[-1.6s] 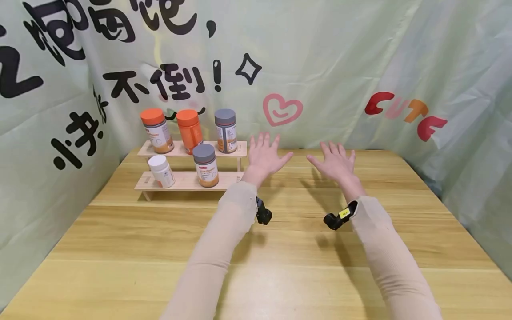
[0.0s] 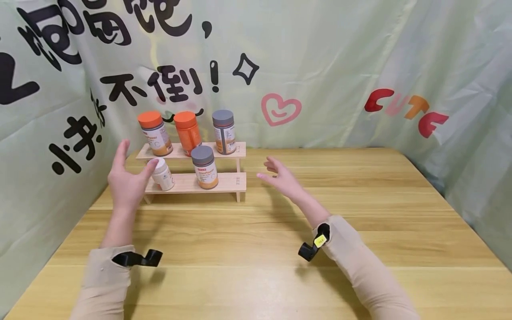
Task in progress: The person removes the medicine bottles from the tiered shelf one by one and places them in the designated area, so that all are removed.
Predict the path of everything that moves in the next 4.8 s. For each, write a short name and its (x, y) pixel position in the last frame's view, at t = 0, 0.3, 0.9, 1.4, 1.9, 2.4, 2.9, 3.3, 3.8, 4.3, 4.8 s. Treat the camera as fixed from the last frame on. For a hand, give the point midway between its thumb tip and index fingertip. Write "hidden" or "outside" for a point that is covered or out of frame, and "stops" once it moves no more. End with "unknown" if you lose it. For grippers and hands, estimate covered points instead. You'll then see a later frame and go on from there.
two-tier wooden shelf: (190, 171) (190, 171) (191, 171) (191, 171) (191, 171) (193, 172) (205, 174) (218, 175) (235, 176) (241, 177) (241, 177)
gray-capped medicine bottle: (225, 132) (225, 132) (225, 132) (225, 132) (225, 132) (227, 132) (240, 135) (253, 135) (272, 137) (277, 137) (278, 137)
solid orange medicine bottle: (188, 133) (188, 133) (188, 133) (188, 133) (188, 133) (191, 134) (203, 135) (216, 137) (234, 139) (241, 139) (241, 139)
orange-capped bottle with white label: (155, 134) (155, 134) (155, 134) (155, 134) (156, 134) (158, 135) (170, 136) (183, 137) (200, 138) (206, 138) (206, 138)
left hand: (144, 149) (134, 164) (150, 179) (152, 180) (151, 180) (153, 181) (163, 184) (175, 186) (190, 187) (195, 188) (195, 187)
right hand: (266, 165) (256, 170) (246, 177) (245, 182) (245, 182) (249, 182) (260, 185) (272, 186) (291, 189) (297, 189) (314, 168)

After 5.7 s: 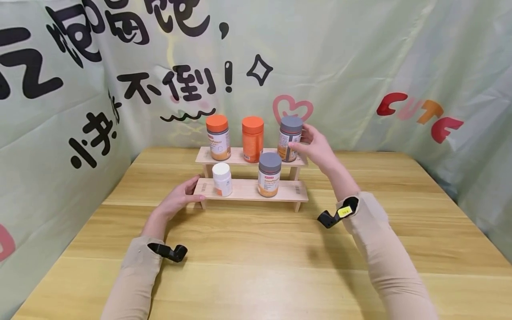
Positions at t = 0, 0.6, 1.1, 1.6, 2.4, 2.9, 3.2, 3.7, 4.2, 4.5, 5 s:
gray-capped medicine bottle: (290, 139) (290, 139) (295, 138) (315, 134) (328, 153) (323, 164) stops
right hand: (298, 133) (292, 138) (298, 138) (318, 133) (334, 152) (329, 163) (329, 164) (329, 165) (333, 166) (341, 161) (349, 140)

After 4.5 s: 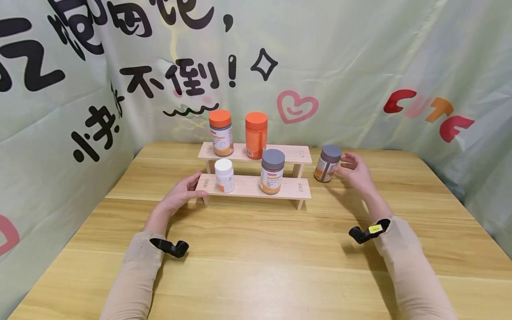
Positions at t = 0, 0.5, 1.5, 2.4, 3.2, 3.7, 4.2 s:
solid orange medicine bottle: (256, 135) (256, 135) (256, 135) (256, 136) (273, 129) (298, 126) (328, 125)
right hand: (346, 159) (355, 138) (284, 117) (259, 125) (277, 120) (304, 115) (334, 114)

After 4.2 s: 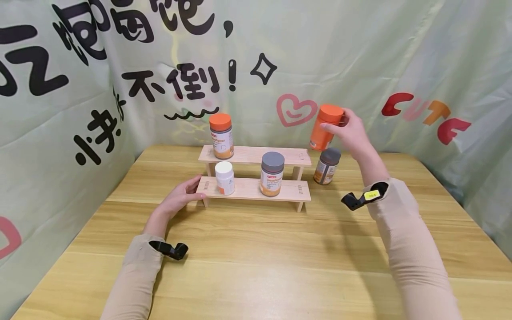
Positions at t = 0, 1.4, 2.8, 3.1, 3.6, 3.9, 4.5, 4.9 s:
solid orange medicine bottle: (326, 128) (370, 154) (356, 170) stops
right hand: (333, 117) (379, 144) (365, 161) (369, 157) (372, 148) (370, 142) (334, 123) (300, 114)

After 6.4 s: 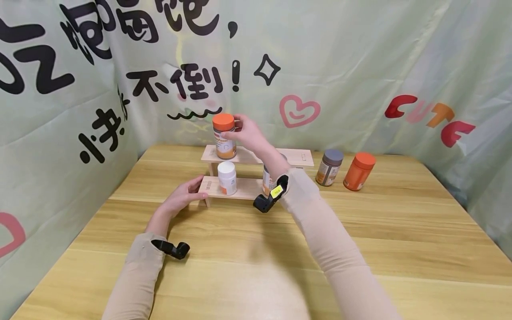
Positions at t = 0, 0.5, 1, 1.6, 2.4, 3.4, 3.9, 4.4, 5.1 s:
orange-capped bottle with white label: (225, 137) (225, 138) (229, 139) (247, 137) (279, 133) (339, 127) (369, 128) (398, 139) (401, 163)
right hand: (230, 124) (227, 127) (232, 129) (251, 126) (285, 122) (347, 115) (378, 116) (409, 127) (413, 155)

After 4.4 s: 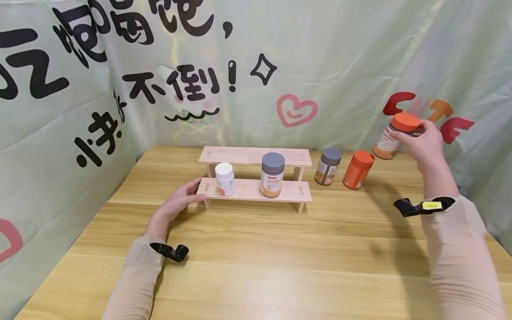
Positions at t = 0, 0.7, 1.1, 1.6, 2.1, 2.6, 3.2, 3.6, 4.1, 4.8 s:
orange-capped bottle with white label: (396, 137) (399, 161) (388, 170) (386, 173) stops
right hand: (407, 125) (411, 152) (402, 161) (398, 166) (399, 164) (408, 157) (396, 142) (372, 138) (340, 136) (299, 149)

